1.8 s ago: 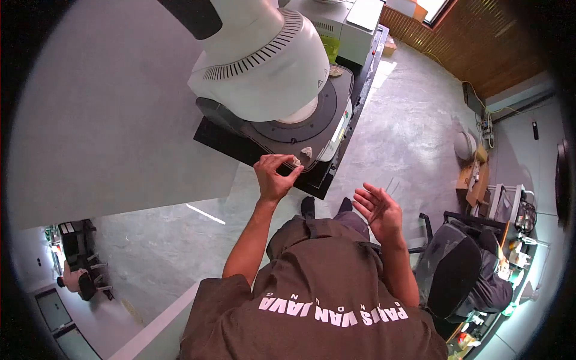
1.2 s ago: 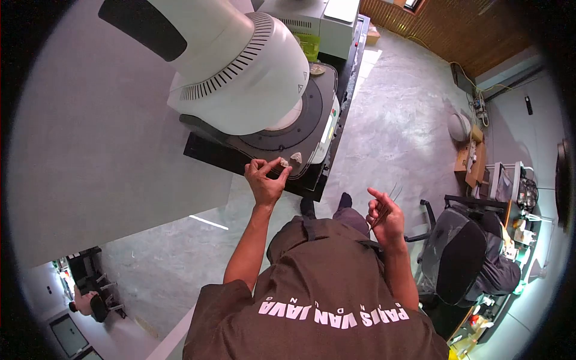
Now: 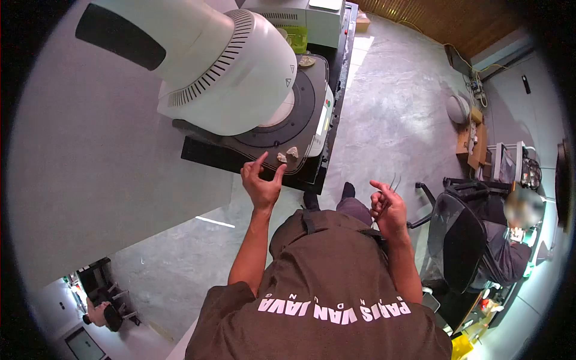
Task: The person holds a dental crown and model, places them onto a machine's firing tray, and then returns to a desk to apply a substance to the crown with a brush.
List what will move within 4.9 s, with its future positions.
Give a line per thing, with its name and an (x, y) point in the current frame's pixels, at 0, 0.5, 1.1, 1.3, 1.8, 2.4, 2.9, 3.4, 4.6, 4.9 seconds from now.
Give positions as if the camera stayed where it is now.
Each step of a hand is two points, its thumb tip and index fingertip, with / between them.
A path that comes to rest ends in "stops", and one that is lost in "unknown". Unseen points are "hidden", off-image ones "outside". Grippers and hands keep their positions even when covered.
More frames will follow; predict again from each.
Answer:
long metal tweezers: (385, 196) (349, 195) (326, 204) (327, 205) (338, 199) (311, 185) (305, 176) (292, 206) (289, 201) (288, 200)
left hand: (283, 166)/(269, 154) (300, 190)/(287, 169) (298, 195)/(277, 170) (298, 195)/(278, 168) (299, 194)/(293, 175) (273, 206)/(270, 206) (264, 232)/(265, 233) (269, 241)/(267, 242) (292, 201)/(285, 187) (292, 202)/(286, 188)
right hand: (383, 188)/(372, 182) (348, 204)/(344, 191) (329, 211)/(327, 200) (329, 212)/(328, 200) (336, 201)/(337, 193) (314, 194)/(315, 189) (309, 185)/(314, 185) (295, 212)/(293, 173) (289, 209)/(295, 171) (289, 209)/(295, 172)

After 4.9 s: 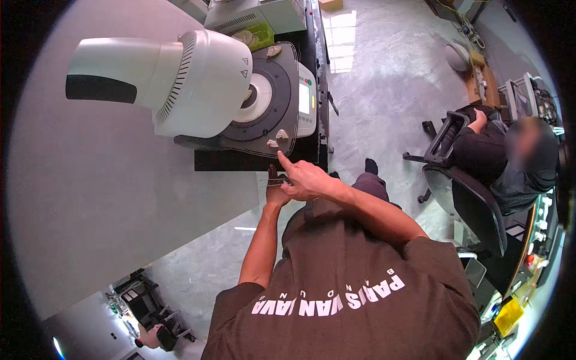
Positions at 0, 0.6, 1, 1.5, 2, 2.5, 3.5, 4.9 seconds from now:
long metal tweezers: (284, 181) (283, 179) (283, 177) (285, 178) (286, 176) (287, 178) (309, 155) (328, 157)
left hand: (300, 185)/(293, 173) (299, 186)/(293, 176) (299, 184)/(292, 174) (299, 182)/(292, 172) (300, 183)/(294, 173) (301, 183)/(293, 173) (296, 188)/(290, 183) (280, 149)/(268, 149)
right hand: (285, 189)/(285, 153) (285, 185)/(284, 149) (287, 182)/(287, 146) (287, 185)/(287, 149) (290, 183)/(289, 146) (291, 184)/(289, 148) (313, 159)/(314, 150) (336, 164)/(339, 159)

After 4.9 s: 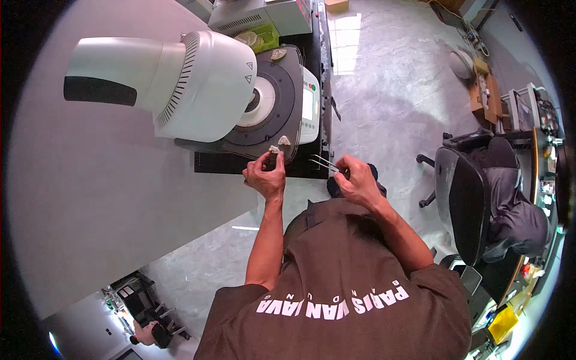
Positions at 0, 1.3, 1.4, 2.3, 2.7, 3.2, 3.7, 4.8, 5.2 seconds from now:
long metal tweezers: (329, 166) (275, 99) (271, 97) (264, 92) (264, 93) (263, 94) (265, 88) (301, 61) (305, 58)
beige wedge-shaped firing tray piece: (252, 97) (252, 97) (252, 97) (252, 97) (254, 95) (254, 96) (255, 91) (284, 61) (287, 58)
left hand: (282, 155)/(270, 155) (281, 160)/(269, 159) (281, 164)/(269, 164) (271, 178)/(261, 176) (270, 177)/(260, 176) (271, 178)/(260, 177) (270, 177)/(259, 176) (270, 173)/(260, 171) (272, 173)/(261, 171)
right hand: (338, 173)/(340, 168) (288, 105)/(285, 102) (280, 100)/(276, 98) (275, 93)/(268, 91) (272, 93)/(267, 91) (271, 93)/(267, 93) (277, 90)/(272, 87) (311, 63)/(307, 62) (315, 61)/(308, 59)

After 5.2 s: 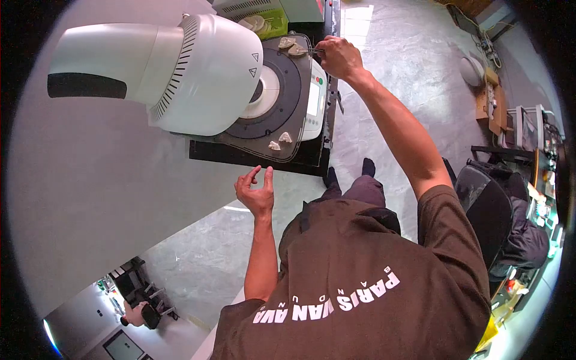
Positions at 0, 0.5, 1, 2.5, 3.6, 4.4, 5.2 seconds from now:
small firing tray piece with dental crown: (274, 146) (274, 146) (274, 146) (273, 146) (275, 148) (304, 159) (414, 224)
long metal tweezers: (316, 50) (317, 49) (317, 49) (334, 119) (328, 136) (320, 146) (434, 218)
left hand: (271, 170)/(260, 168) (271, 170)/(260, 168) (271, 171)/(260, 168) (280, 151)/(267, 149) (279, 153)/(270, 151) (305, 166)/(295, 160) (409, 232)/(414, 226)
right hand: (327, 55)/(320, 52) (324, 51)/(320, 48) (322, 51)/(320, 48) (336, 108)/(336, 109) (328, 125)/(326, 125) (322, 139)/(317, 144) (437, 220)/(433, 219)

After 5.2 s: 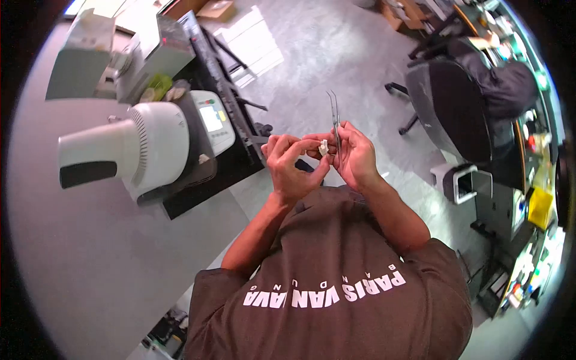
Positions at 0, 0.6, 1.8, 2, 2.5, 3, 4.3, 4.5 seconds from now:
small firing tray piece with dental crown: (323, 148) (474, 222) (517, 273) (519, 277) (525, 280) stops
long metal tweezers: (336, 128) (485, 217) (514, 276) (516, 280) (522, 283) (513, 279) stops
left hand: (320, 158)/(315, 148) (466, 223)/(476, 219) (516, 272)/(518, 272) (517, 276)/(520, 277) (525, 279)/(527, 280) (529, 276)/(530, 276) (525, 280)/(526, 278) (526, 281)/(527, 279)
right hand: (341, 127)/(335, 130) (487, 218)/(483, 220) (514, 277)/(515, 276) (516, 282)/(517, 282) (522, 284)/(523, 283) (513, 279)/(511, 280) stops

